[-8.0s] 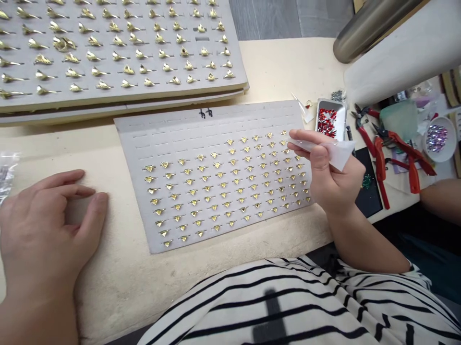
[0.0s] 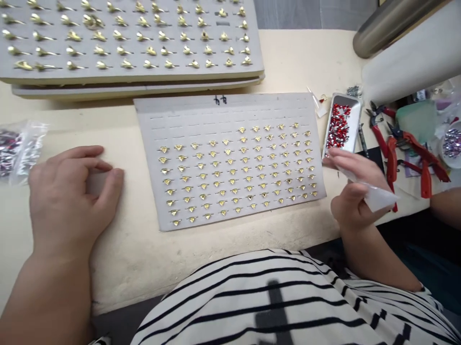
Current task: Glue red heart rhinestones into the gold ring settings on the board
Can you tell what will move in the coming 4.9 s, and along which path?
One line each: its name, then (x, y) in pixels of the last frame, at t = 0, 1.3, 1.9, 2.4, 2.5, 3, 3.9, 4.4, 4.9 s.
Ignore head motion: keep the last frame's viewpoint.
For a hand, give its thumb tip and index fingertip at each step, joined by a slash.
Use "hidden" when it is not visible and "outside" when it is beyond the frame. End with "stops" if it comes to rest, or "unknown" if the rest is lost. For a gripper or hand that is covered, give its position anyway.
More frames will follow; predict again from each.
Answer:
white plastic glue cone: (367, 191) (306, 75) (319, 60) (313, 68) stops
small metal tray of red rhinestones: (341, 128) (341, 128) (341, 128) (340, 132) (338, 129) (337, 141) (243, 245) (185, 222) (167, 195)
dark rhinestone picker pencil: (363, 144) hidden hidden hidden hidden hidden (364, 145) (450, 161) (215, 238)
left hand: (124, 166)/(117, 171) (116, 174)/(115, 170) (119, 171)/(115, 170) (109, 192)/(105, 173) (118, 206)/(110, 178) (200, 234)/(206, 201) (209, 244)/(213, 216) (117, 211)/(137, 220) (90, 183)/(120, 196)
right hand: (348, 185)/(337, 157) (309, 76)/(311, 51) (342, 61)/(337, 32) (337, 121)/(361, 109) (323, 128)/(361, 103) (326, 167)/(363, 109) (363, 147)/(363, 138) (420, 175)/(427, 140) (200, 217)/(174, 203)

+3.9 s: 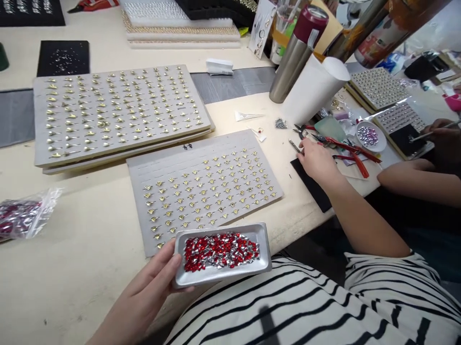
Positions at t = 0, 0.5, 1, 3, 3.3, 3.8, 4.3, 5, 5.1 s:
small metal tray of red rhinestones: (222, 254) (166, 241) (149, 221) (152, 236) (154, 234) (156, 235) stops
dark rhinestone picker pencil: (300, 151) (299, 149) (135, 220) (135, 236) (129, 228) (134, 216) (166, 158) (239, 113) (231, 115)
left hand: (183, 250)/(192, 234) (109, 236)/(124, 245) (89, 222)/(111, 231) (109, 233)/(115, 250) (109, 233)/(116, 250) (110, 233)/(116, 251) (105, 235)/(117, 250) (104, 234)/(121, 247) (105, 233)/(121, 247)
right hand: (299, 153)/(298, 147) (290, 159)/(291, 141) (162, 213)/(145, 207) (164, 232)/(151, 229) (157, 223)/(148, 215) (168, 206)/(142, 205) (180, 160)/(165, 157) (238, 114)/(244, 111) (208, 129)/(213, 126)

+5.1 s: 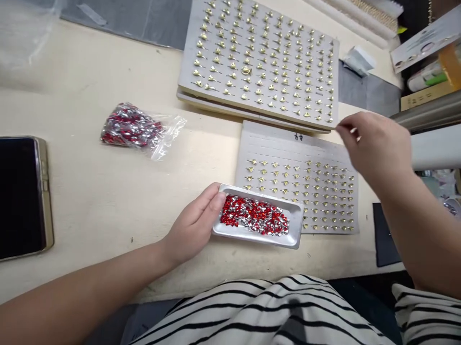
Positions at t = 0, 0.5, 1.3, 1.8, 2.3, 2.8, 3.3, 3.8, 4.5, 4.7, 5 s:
dark rhinestone picker pencil: (364, 130) (352, 130) stops
right hand: (335, 132)/(337, 131) (258, 164)/(261, 162) (256, 161)/(260, 162) (263, 157)/(265, 159) (264, 164)/(264, 159) (263, 164)/(259, 163) (260, 168)/(257, 165) stops

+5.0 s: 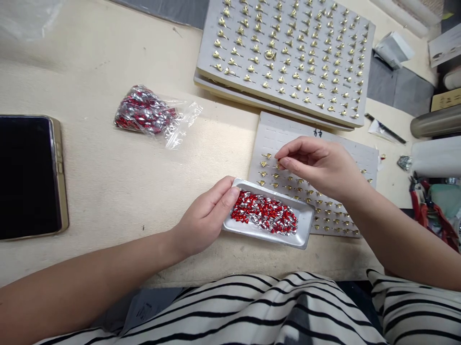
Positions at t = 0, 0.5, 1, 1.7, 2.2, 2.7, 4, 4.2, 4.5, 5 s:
red heart rhinestone: (278, 160) (269, 156) stops
right hand: (277, 162)/(275, 160) (276, 155)/(266, 158) (271, 154)/(264, 160) (279, 157)/(265, 157) (281, 158)/(269, 155) (281, 159)/(270, 157) (283, 164)/(269, 157) (282, 166)/(268, 162) (282, 167)/(268, 162) (291, 176)/(279, 168)

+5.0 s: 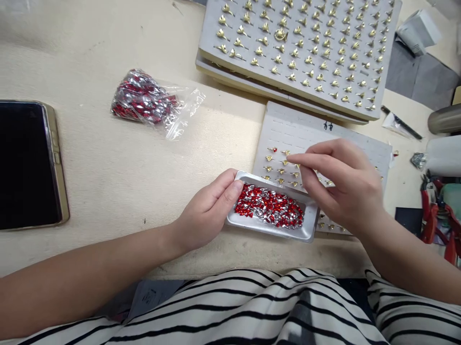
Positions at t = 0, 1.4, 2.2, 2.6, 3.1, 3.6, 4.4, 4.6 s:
red heart rhinestone: hidden (288, 193) (285, 156) (281, 156) (283, 158) stops
left hand: (242, 181)/(234, 200) (245, 182)/(239, 200) stops
right hand: (299, 171)/(286, 163) (286, 194)/(292, 199) (286, 158)/(280, 156) (283, 157)/(275, 154) (283, 160)/(282, 158) (283, 162)/(280, 158) (286, 160)/(283, 159) (284, 161)/(278, 158)

